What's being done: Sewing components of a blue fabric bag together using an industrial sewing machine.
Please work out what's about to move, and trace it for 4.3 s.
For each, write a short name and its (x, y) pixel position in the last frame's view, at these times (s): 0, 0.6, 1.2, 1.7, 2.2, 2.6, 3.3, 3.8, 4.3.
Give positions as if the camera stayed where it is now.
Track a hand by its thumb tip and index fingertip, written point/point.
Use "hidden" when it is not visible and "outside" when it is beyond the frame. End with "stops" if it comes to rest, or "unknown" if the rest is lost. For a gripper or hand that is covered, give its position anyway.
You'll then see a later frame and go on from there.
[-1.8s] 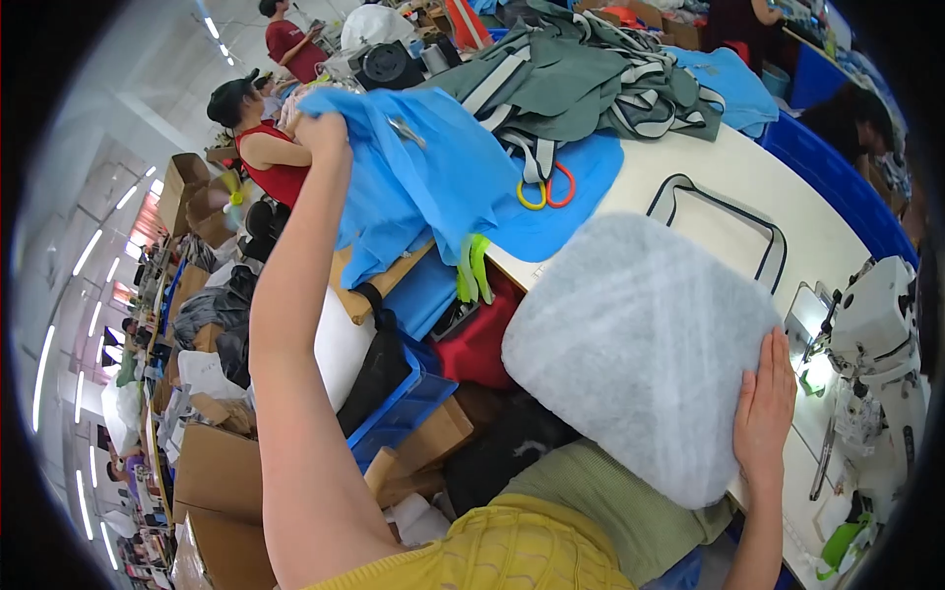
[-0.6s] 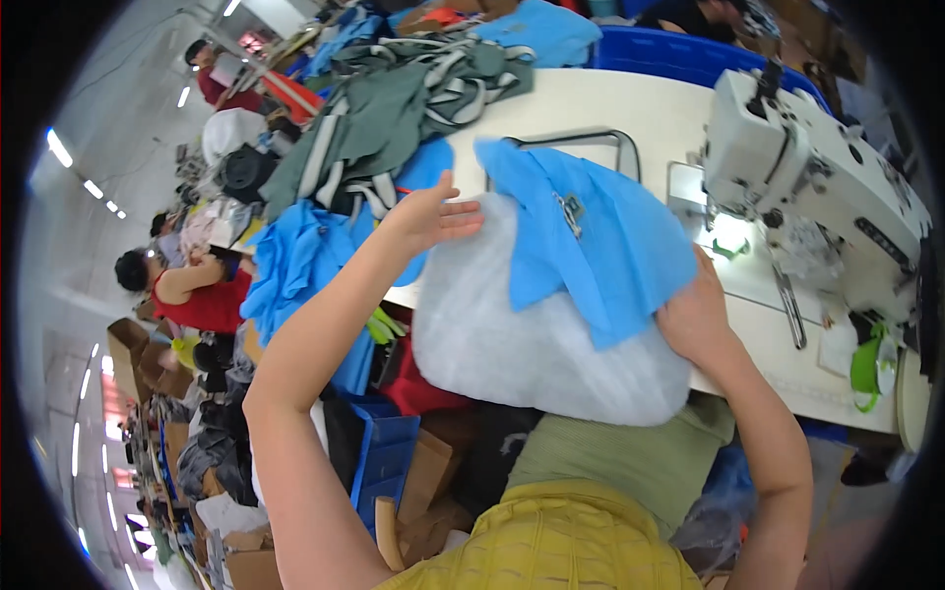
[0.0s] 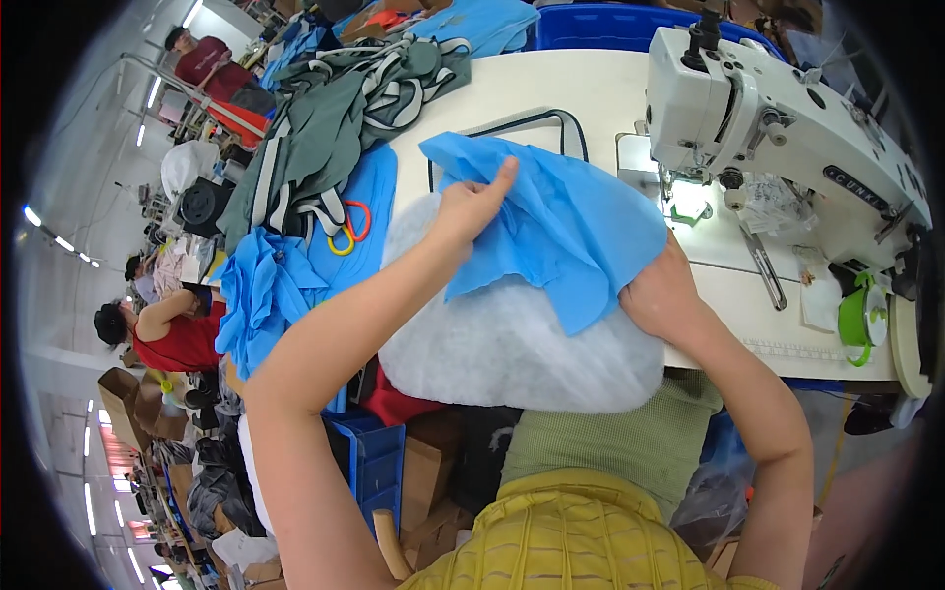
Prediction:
blue fabric bag panel with zipper pocket: (558, 229) (549, 221) (526, 226) (495, 325) (511, 298) (533, 288) (533, 297) (527, 294) (535, 296)
white padding sheet: (514, 322) (514, 322) (514, 322) (514, 322) (514, 322) (514, 322) (514, 322) (652, 386) (652, 396)
left hand: (520, 161)/(502, 201) (439, 127)/(452, 153) (421, 132)/(434, 133) (475, 189)/(470, 185) (554, 212)/(549, 182) (589, 192)/(582, 187) stops
right hand: (615, 269)/(606, 243) (612, 266)/(604, 240) (607, 265)/(597, 238) (608, 265)/(610, 215) (607, 261)/(604, 214) (604, 272)/(601, 223) (606, 277)/(602, 229) (633, 292)/(618, 260) (629, 289)/(631, 269)

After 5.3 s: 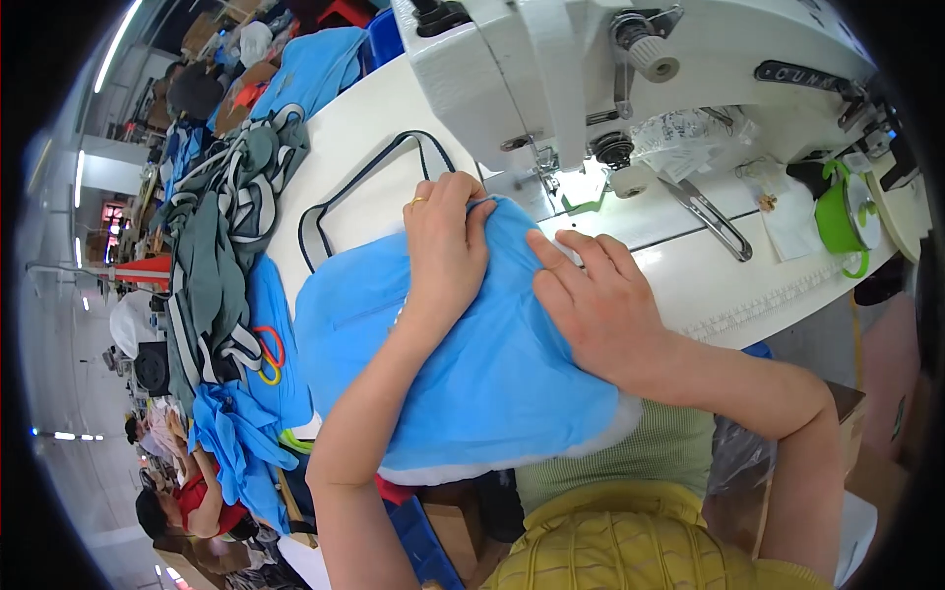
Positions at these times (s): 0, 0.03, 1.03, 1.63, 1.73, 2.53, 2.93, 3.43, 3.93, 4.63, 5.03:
blue fabric bag panel with zipper pocket: (465, 347) (467, 345) (470, 308) (453, 310) (457, 313) (450, 300) (441, 296) (442, 292) (441, 288) (448, 303) (447, 296)
white padding sheet: (617, 425) (618, 424) (614, 404) (604, 407) (610, 405) (595, 353) (542, 349) (556, 385) (543, 351) (551, 406) (556, 398)
green fabric bag panel with striped handle: (369, 167) (373, 162) (378, 132) (359, 130) (361, 125) (375, 149) (375, 149) (375, 149) (375, 149) (375, 149) (370, 143)
left hand: (486, 207)/(481, 197) (491, 205)/(486, 193) (516, 174)/(513, 159) (502, 188)/(508, 155) (494, 205)/(491, 152) (543, 388)/(538, 370) (438, 355)/(418, 343) (516, 387)/(502, 335) (476, 329)/(461, 287) (538, 347)/(585, 320) (542, 359)/(588, 333)
right hand: (553, 299)/(553, 281) (554, 299)/(554, 280) (580, 279)/(573, 254) (579, 283)/(568, 250) (579, 279)/(565, 243) (594, 365)/(607, 319) (576, 397)/(569, 365) (572, 394)/(558, 367) (573, 392)/(557, 361) (568, 394)/(568, 367) (579, 394)/(581, 368)

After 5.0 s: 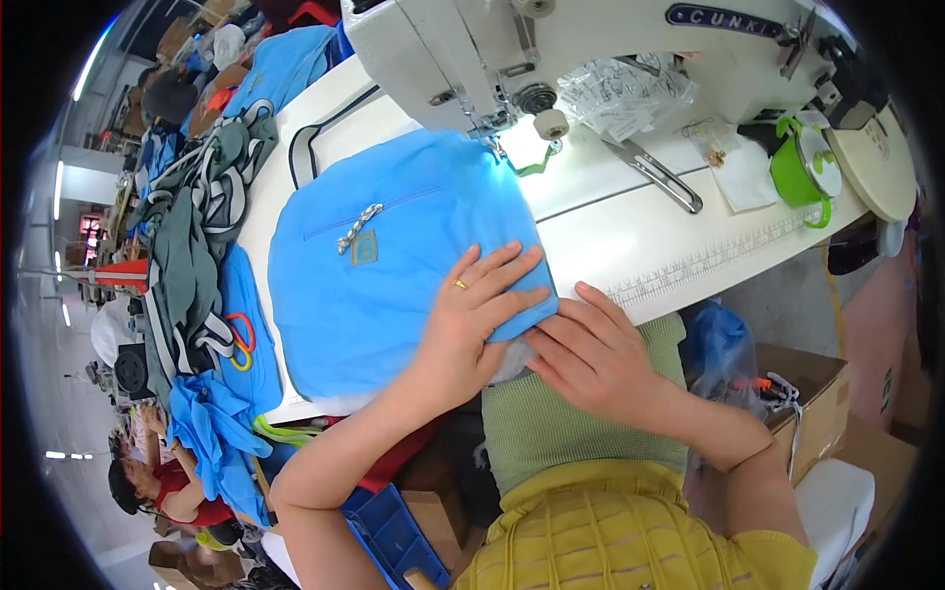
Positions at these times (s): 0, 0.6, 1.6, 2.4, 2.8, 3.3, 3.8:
blue fabric bag panel with zipper pocket: (402, 265) (393, 239) (395, 243) (397, 240) (401, 245) (393, 238) (378, 201)
white padding sheet: (512, 358) (503, 321) (519, 296) (520, 291) (510, 323) (356, 363) (331, 317)
green fabric bag panel with striped handle: (325, 121) (321, 108) (326, 114) (326, 114) (327, 110) (316, 105) (311, 89)
left hand: (498, 324)/(542, 294) (489, 286)/(526, 253) (509, 302)/(513, 280) (492, 295)/(489, 246) (488, 306)/(525, 275) (486, 308)/(535, 270) (476, 242)/(515, 212)
right hand: (538, 358)/(537, 329) (522, 350)/(523, 300) (535, 344)/(542, 319) (532, 341)/(540, 312) (534, 337)/(542, 309) (543, 351)/(547, 303) (524, 297)/(523, 246)

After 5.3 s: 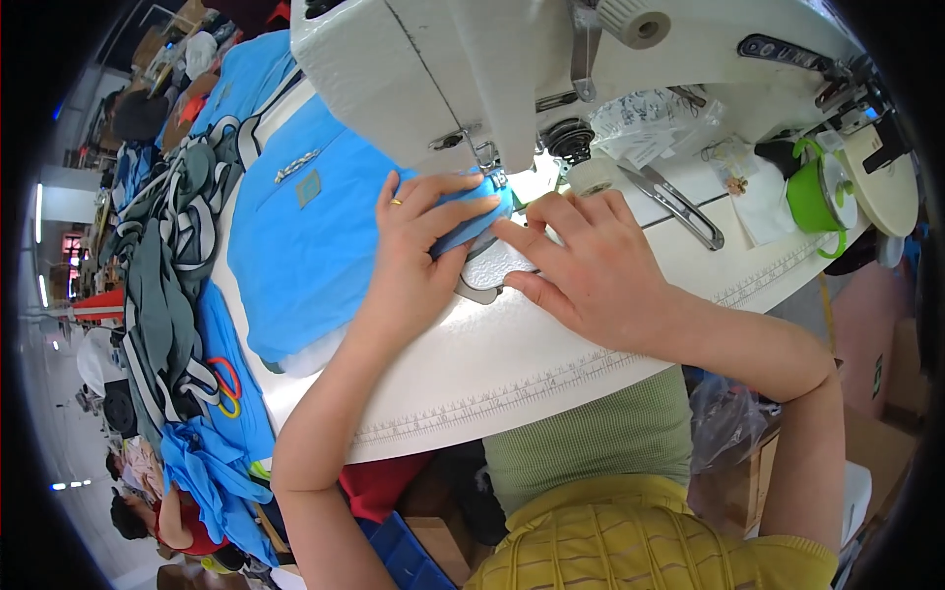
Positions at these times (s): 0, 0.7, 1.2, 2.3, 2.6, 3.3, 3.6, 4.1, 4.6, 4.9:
blue fabric bag panel with zipper pocket: (337, 229) (332, 232) (333, 231) (323, 233) (321, 228) (375, 280) (354, 281) (404, 347) (388, 340) (372, 326)
white padding sheet: (313, 354) (309, 357) (306, 357) (354, 348) (359, 345) (416, 379) (412, 390) (541, 396) (502, 372) (490, 350)
green fabric bag panel with striped handle: (269, 111) (262, 118) (263, 117) (271, 98) (271, 96) (259, 197) (283, 150) (272, 395) (252, 327) (249, 314)
left hand: (467, 236)/(491, 208) (459, 225)/(478, 202) (458, 247)/(494, 222) (446, 217)/(455, 202) (454, 228)/(475, 205) (376, 158)/(378, 131) (278, 159)/(263, 148) (253, 242)/(250, 229) (463, 254)/(484, 222) (447, 217)/(468, 208)
right hand: (518, 281)/(515, 236) (507, 284)/(500, 230) (518, 299)/(513, 247) (486, 279)/(479, 228) (485, 285)/(475, 237) (507, 279)/(491, 237) (499, 289)/(476, 250) (530, 280)/(516, 251) (523, 292)/(499, 248) (524, 296)/(492, 251)

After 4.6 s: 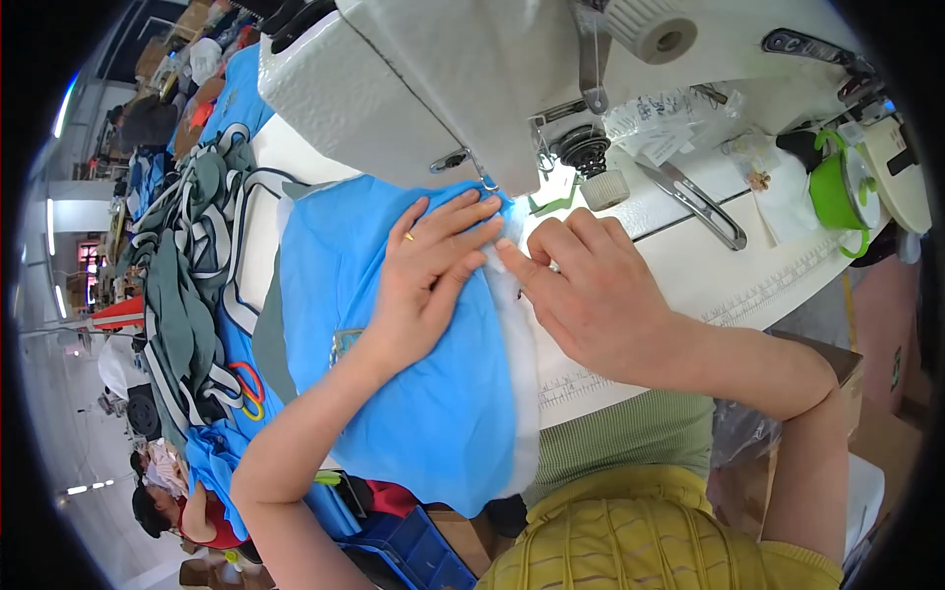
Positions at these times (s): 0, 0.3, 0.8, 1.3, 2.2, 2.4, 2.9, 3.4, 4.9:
blue fabric bag panel with zipper pocket: (406, 347) (389, 334) (396, 331) (417, 339) (420, 336) (402, 352) (441, 335) (414, 347) (423, 350)
white padding sheet: (520, 376) (508, 355) (514, 369) (550, 353) (536, 351) (490, 352) (580, 364) (552, 361) (553, 418)
green fabric bag panel with striped handle: (270, 339) (266, 327) (263, 328) (286, 356) (297, 404) (248, 318) (350, 440) (489, 476) (561, 333)
left hand: (479, 257)/(499, 224) (459, 222)/(481, 211) (495, 259)/(507, 229) (499, 241)/(512, 214) (478, 379)/(465, 353) (299, 280)/(339, 287) (348, 365)/(336, 358) (315, 352)/(312, 357) (517, 278)/(519, 244)
right hand: (541, 294)/(515, 252) (541, 298)/(507, 255) (537, 301)/(515, 264) (554, 269)/(538, 246) (550, 423)/(549, 393) (520, 442)/(510, 420) (489, 453)/(472, 431) (537, 452)/(533, 443) (596, 430)/(570, 453)

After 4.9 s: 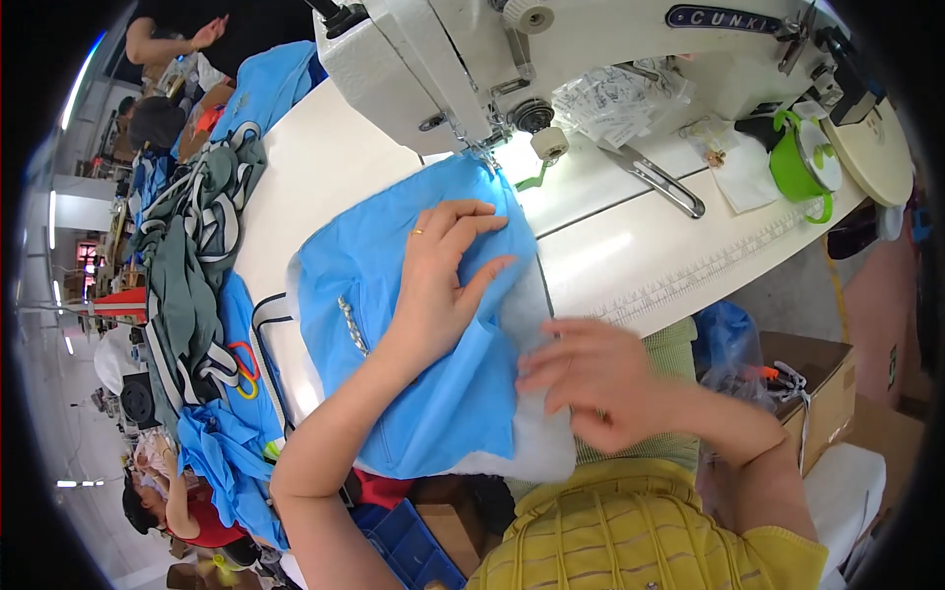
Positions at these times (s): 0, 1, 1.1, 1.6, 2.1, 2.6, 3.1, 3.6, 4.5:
blue fabric bag panel with zipper pocket: (413, 317) (417, 314) (419, 314) (421, 319) (418, 314) (429, 317) (441, 327) (429, 332) (449, 333)
white padding sheet: (534, 383) (542, 410) (551, 421) (294, 239) (293, 245) (293, 257) (292, 263) (552, 422) (560, 413)
green fabric bag panel with striped handle: (540, 302) (532, 264) (540, 286) (526, 290) (533, 292) (539, 274) (550, 292) (565, 339) (560, 312)
left hand: (499, 253)/(501, 221) (500, 247)/(505, 227) (495, 248)/(500, 228) (491, 248)/(501, 219) (499, 248)/(509, 215) (501, 241)/(516, 204) (515, 312)/(526, 294) (509, 329)/(507, 296) (496, 427)/(557, 414)
right hand: (577, 397)/(551, 417) (564, 370)/(536, 321) (578, 406)/(543, 366) (533, 402)/(523, 372) (557, 394)/(543, 371) (577, 372)/(564, 349) (586, 398)/(560, 374) (602, 402)/(578, 384) (561, 395)/(567, 388)

